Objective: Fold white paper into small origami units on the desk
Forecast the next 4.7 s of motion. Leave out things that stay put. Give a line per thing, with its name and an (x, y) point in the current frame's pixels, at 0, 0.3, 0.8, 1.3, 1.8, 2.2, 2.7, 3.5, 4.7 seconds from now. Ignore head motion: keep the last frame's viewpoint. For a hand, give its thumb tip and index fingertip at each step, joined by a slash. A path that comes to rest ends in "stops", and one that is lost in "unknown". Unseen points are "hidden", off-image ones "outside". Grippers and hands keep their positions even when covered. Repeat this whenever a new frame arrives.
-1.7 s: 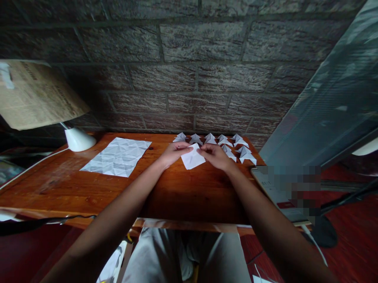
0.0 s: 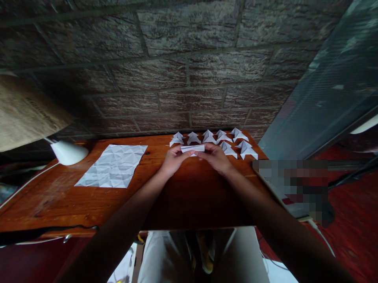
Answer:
left hand: (196, 152)/(193, 149) (191, 146)/(190, 144) (188, 142)/(188, 141) (186, 141)/(187, 140) (187, 142)/(184, 139) (190, 144)/(187, 142) (194, 152)/(193, 146) (195, 151)/(191, 143) (191, 145)/(191, 148)
right hand: (195, 152)/(196, 150) (199, 146)/(200, 141) (197, 146)/(198, 142) (198, 144)/(197, 146) (197, 145)/(197, 145) (197, 146)/(198, 141) (203, 145)/(201, 144) (198, 146)/(199, 142) (190, 154)/(192, 151)

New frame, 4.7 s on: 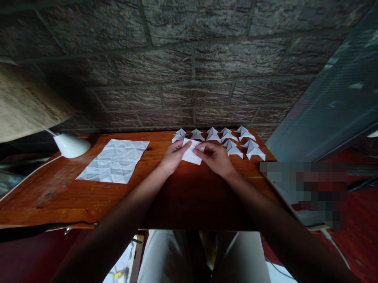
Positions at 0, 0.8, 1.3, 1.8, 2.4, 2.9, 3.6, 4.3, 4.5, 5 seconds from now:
white folded origami paper: (192, 152) (201, 153) (193, 147) (194, 144) (198, 145) (198, 146) (195, 143) (193, 142) (195, 147) (194, 148)
left hand: (194, 142)/(194, 145) (198, 152)/(196, 147) (192, 141)/(192, 141) (193, 146)/(193, 140) (197, 150)/(199, 144) (199, 150)/(200, 144) (195, 144)/(194, 142) (194, 144)/(193, 140) (196, 148)/(191, 137) (197, 146)/(195, 141)
right hand: (193, 151)/(195, 149) (199, 145)/(203, 141) (195, 158)/(196, 141) (197, 147)/(197, 150) (203, 141)/(203, 146) (202, 141)/(205, 138) (197, 146)/(200, 152) (199, 144)/(199, 150) (198, 147)/(198, 141) (199, 145)/(197, 141)

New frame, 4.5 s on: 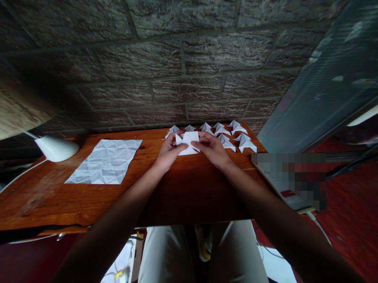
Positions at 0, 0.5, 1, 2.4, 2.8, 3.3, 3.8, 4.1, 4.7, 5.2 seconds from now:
white folded origami paper: (188, 143) (187, 144) (183, 145) (183, 146) (185, 146) (184, 148) (182, 149) (182, 149) (182, 150) (190, 152)
left hand: (189, 144)/(183, 133) (190, 142)/(188, 137) (186, 137)/(186, 136) (189, 141)/(186, 139) (190, 142)/(184, 131) (184, 136)/(182, 132) (184, 136)/(183, 133) (185, 136)/(183, 132) (183, 135)/(183, 133) (189, 142)/(187, 142)
right hand: (191, 142)/(191, 136) (191, 140)/(189, 137) (189, 144)/(185, 137) (188, 143)/(190, 138) (190, 141)/(193, 138) (188, 143)/(191, 140) (186, 149)/(192, 146) (186, 150)/(186, 149) (187, 147)/(190, 150) (190, 143)/(192, 143)

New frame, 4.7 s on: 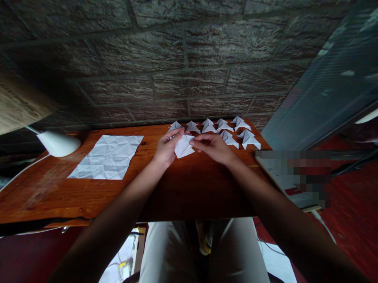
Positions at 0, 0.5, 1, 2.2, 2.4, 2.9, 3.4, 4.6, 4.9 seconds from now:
white folded origami paper: (184, 146) (192, 148) (191, 152) (194, 151) (195, 152) (197, 151) (187, 148) (190, 141) (188, 144)
left hand: (186, 131)/(185, 129) (191, 138)/(189, 139) (188, 145)/(189, 146) (192, 145)/(191, 143) (193, 145)/(191, 143) (194, 147)/(192, 145) (187, 136)/(185, 134) stops
right hand: (189, 143)/(192, 146) (193, 139)/(194, 139) (191, 147)/(189, 142) (194, 145)/(192, 139) (196, 145)/(193, 138) (192, 142)/(194, 141) (191, 139)/(194, 141) (189, 146)/(193, 140) (188, 148)/(193, 144)

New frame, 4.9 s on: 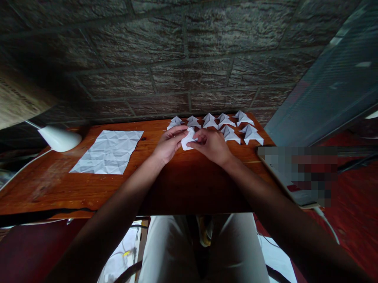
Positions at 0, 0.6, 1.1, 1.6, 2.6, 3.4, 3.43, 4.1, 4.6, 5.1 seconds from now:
white folded origami paper: (188, 139) (186, 138) (189, 135) (189, 134) (192, 136) (195, 136) (194, 136) (197, 127) (197, 133) (197, 135)
left hand: (190, 132)/(187, 127) (187, 131)/(185, 129) (189, 131)/(187, 129) (191, 132)/(186, 131) (192, 133)/(190, 126) (196, 141)/(193, 127) (196, 141)/(193, 126) (190, 131)/(188, 120) (189, 129)/(188, 124) (192, 132)/(191, 128)
right hand: (188, 144)/(193, 139) (188, 145)/(186, 145) (190, 137)/(192, 136) (193, 137)/(191, 137) (195, 137)/(195, 138) (193, 132)/(201, 134) (193, 131)/(200, 133) (195, 127)/(196, 124) (193, 132)/(196, 122) (193, 136)/(198, 134)

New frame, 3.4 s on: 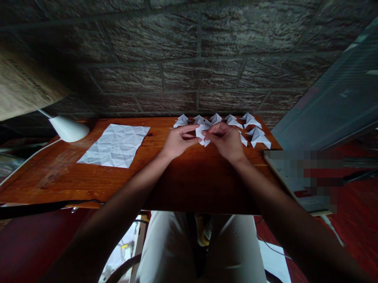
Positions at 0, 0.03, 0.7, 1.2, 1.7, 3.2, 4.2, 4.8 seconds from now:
white folded origami paper: (203, 135) (202, 135) (206, 126) (205, 132) (205, 134) (206, 133) (206, 128) (206, 129)
left hand: (203, 140)/(201, 126) (204, 140)/(201, 125) (199, 130)/(197, 119) (198, 127)/(197, 123) (201, 131)/(199, 127) (200, 140)/(202, 129) (199, 128)/(198, 124) (200, 130)/(196, 121)
right hand: (202, 131)/(209, 133) (202, 130)/(209, 132) (205, 125)/(205, 123) (202, 131)/(205, 121) (201, 134)/(206, 133) (203, 134)/(207, 134) (205, 128)/(210, 114) (202, 131)/(211, 116)

